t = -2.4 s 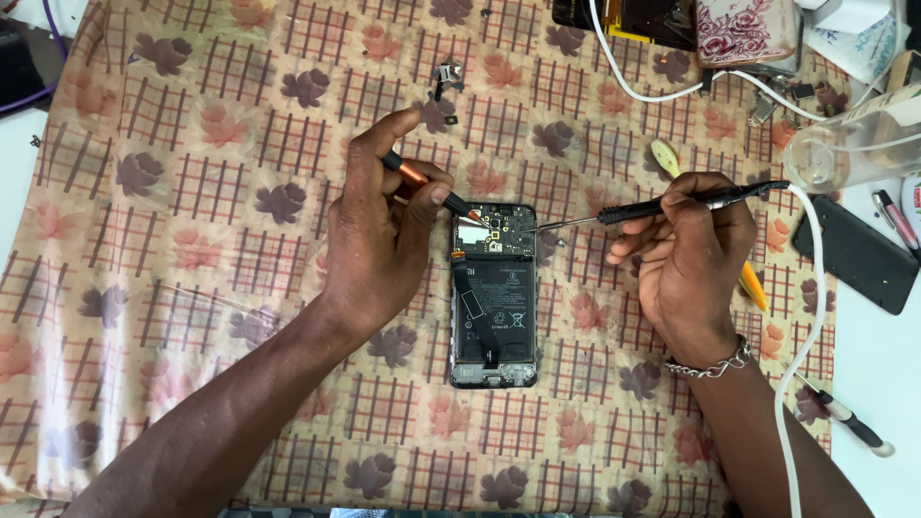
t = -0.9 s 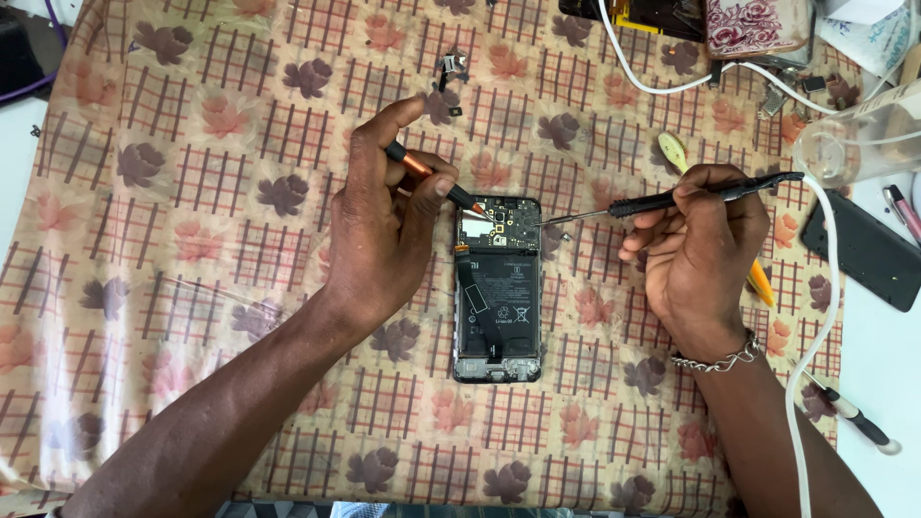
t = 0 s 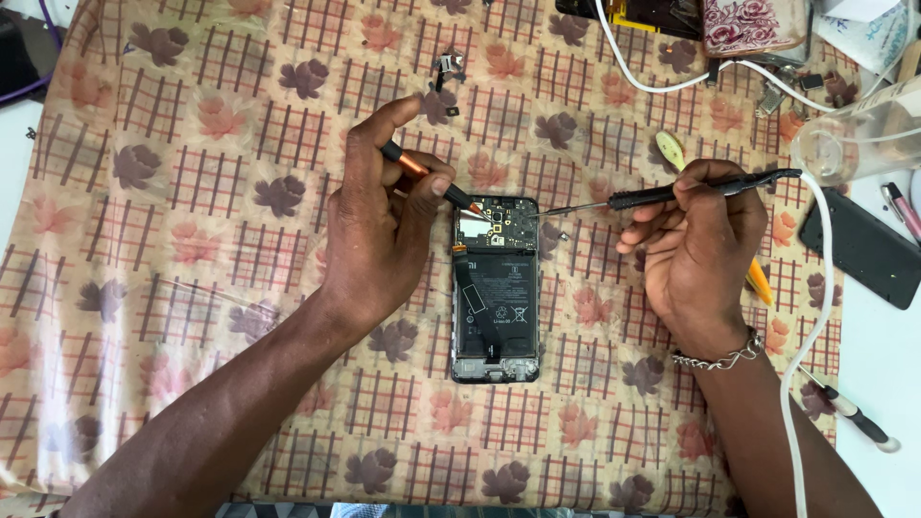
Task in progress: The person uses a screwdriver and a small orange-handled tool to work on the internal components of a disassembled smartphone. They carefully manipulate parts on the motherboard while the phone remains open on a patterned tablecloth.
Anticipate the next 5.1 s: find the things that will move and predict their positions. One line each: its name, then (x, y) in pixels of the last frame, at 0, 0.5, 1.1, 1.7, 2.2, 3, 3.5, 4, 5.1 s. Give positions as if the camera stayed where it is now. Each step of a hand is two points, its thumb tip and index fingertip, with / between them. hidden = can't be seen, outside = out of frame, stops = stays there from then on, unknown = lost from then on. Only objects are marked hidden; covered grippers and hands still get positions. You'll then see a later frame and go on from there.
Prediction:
orange and black screwdriver: (422, 171) (422, 173) (422, 172) (422, 172) (422, 172) (422, 169) (423, 170) (422, 181) (452, 227)
black soldering iron with white cord: (666, 193) (665, 195) (665, 194) (663, 194) (663, 194) (662, 194) (657, 198) (652, 203) (646, 208)
left hand: (437, 176)/(403, 102) (436, 177)/(402, 102) (438, 175)/(403, 104) (438, 175)/(403, 104) (438, 175)/(403, 103) (437, 175)/(400, 100) (437, 177)/(403, 101) (442, 180)/(398, 108) (454, 239)/(473, 180)
right hand: (692, 185)/(683, 179) (690, 186)/(679, 183) (689, 184)/(677, 189) (685, 183)/(679, 181) (685, 184)/(675, 182) (688, 184)/(673, 187) (684, 185)/(672, 192) (675, 189)/(667, 197) (666, 189)/(659, 195)

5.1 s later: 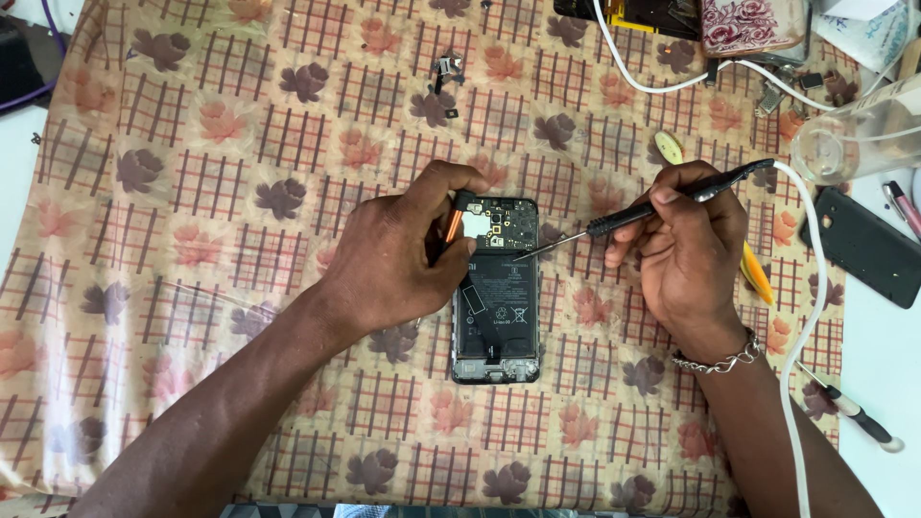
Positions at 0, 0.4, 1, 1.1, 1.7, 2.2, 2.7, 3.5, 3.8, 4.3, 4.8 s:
orange and black screwdriver: (452, 230) (433, 249) (414, 212) (396, 185) (405, 169) (406, 168) (400, 166) (399, 165) (406, 173) stops
opened smartphone: (495, 291) (495, 291) (495, 291) (495, 291) (495, 291) (495, 291) (495, 291) (495, 317) stops
left hand: (454, 242)/(472, 183) (454, 254)/(493, 208) (432, 189)/(453, 151) (404, 186)/(411, 138) (444, 251)/(451, 239) (454, 249)/(454, 246) (441, 245)/(453, 246) (437, 242)/(453, 246) (457, 221)/(473, 209) (443, 274)/(463, 265) (446, 265)/(466, 264)

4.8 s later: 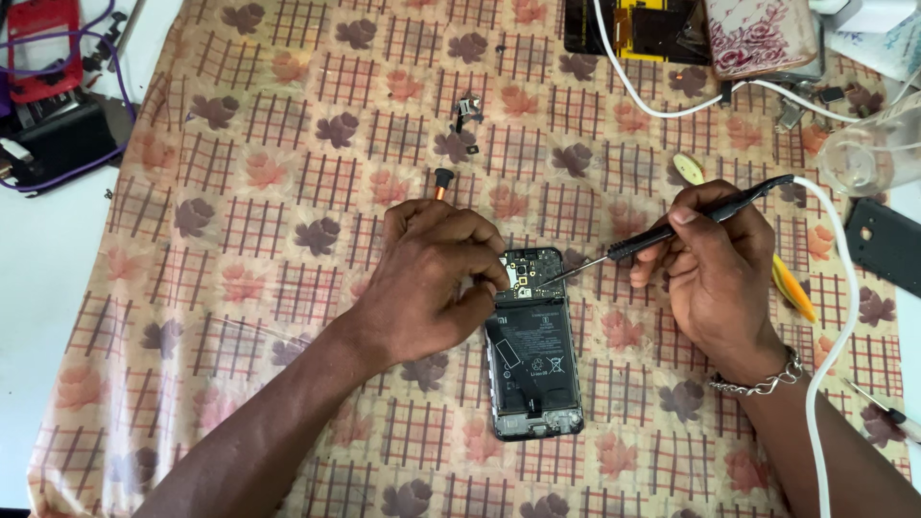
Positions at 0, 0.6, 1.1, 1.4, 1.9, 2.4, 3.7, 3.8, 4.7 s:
orange and black screwdriver: (436, 206) (443, 209) (443, 209) (442, 209) (440, 210) (442, 208) (454, 214) stops
left hand: (476, 297)/(495, 295) (480, 309)/(487, 304) (477, 312)/(481, 309) (481, 310)/(482, 307) (484, 306)/(483, 303) (483, 308)/(491, 305) (459, 293)/(509, 301) (459, 295)/(506, 299) (483, 301)/(502, 291)

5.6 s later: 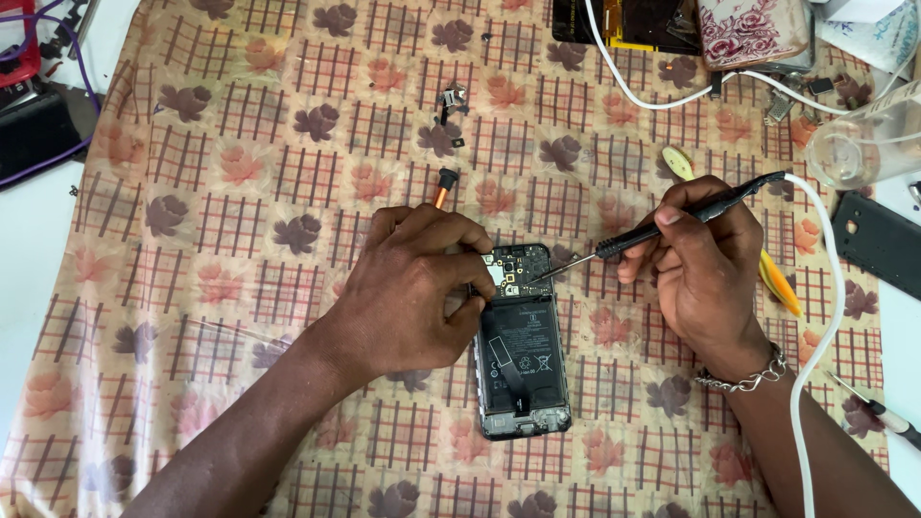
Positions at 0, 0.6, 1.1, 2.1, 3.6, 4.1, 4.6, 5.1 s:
orange and black screwdriver: (437, 207) (437, 207) (435, 208) (435, 208) (435, 207) (443, 212) (435, 187) (434, 202)
left hand: (462, 309)/(476, 303) (466, 304)/(469, 301) (469, 306)/(468, 304) (470, 297)/(471, 294) (468, 302)/(478, 286) (430, 241)/(448, 223) (424, 208)/(423, 149) (454, 225)/(414, 140)
right hand: (668, 210)/(663, 218) (669, 211)/(663, 219) (668, 211)/(662, 216) (671, 211)/(665, 224) (671, 209)/(664, 219) (684, 205)/(675, 210) stops

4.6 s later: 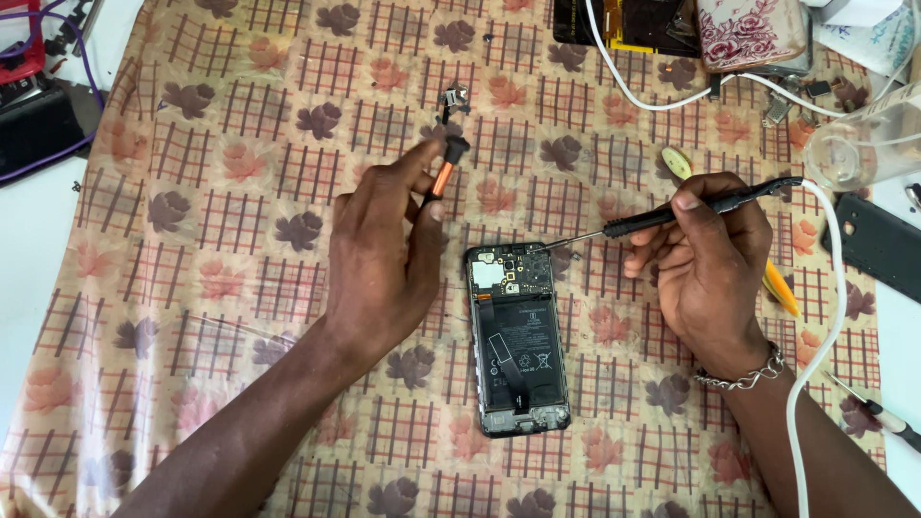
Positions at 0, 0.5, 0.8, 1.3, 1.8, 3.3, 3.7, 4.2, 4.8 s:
orange and black screwdriver: (439, 186) (438, 200) (449, 210) (466, 222) (469, 228) (448, 205) (444, 203) (431, 206) (445, 200)
black soldering iron with white cord: (662, 214) (661, 214) (661, 214) (662, 213) (653, 217) (650, 214) (653, 211) (680, 206) (677, 207)
left hand: (428, 206)/(427, 147) (458, 223)/(419, 138) (468, 230)/(436, 153) (482, 244)/(474, 184) (486, 250)/(475, 221) (476, 230)/(460, 174) (472, 228)/(427, 145) (460, 218)/(444, 162) (469, 227)/(450, 166)
right hand: (688, 199)/(678, 207) (688, 198)/(677, 207) (687, 199)/(676, 208) (691, 196)/(680, 204) (674, 203)/(668, 210) (663, 211)/(673, 197) (673, 201)/(702, 180) (710, 193)/(724, 184) (705, 190)/(719, 185)

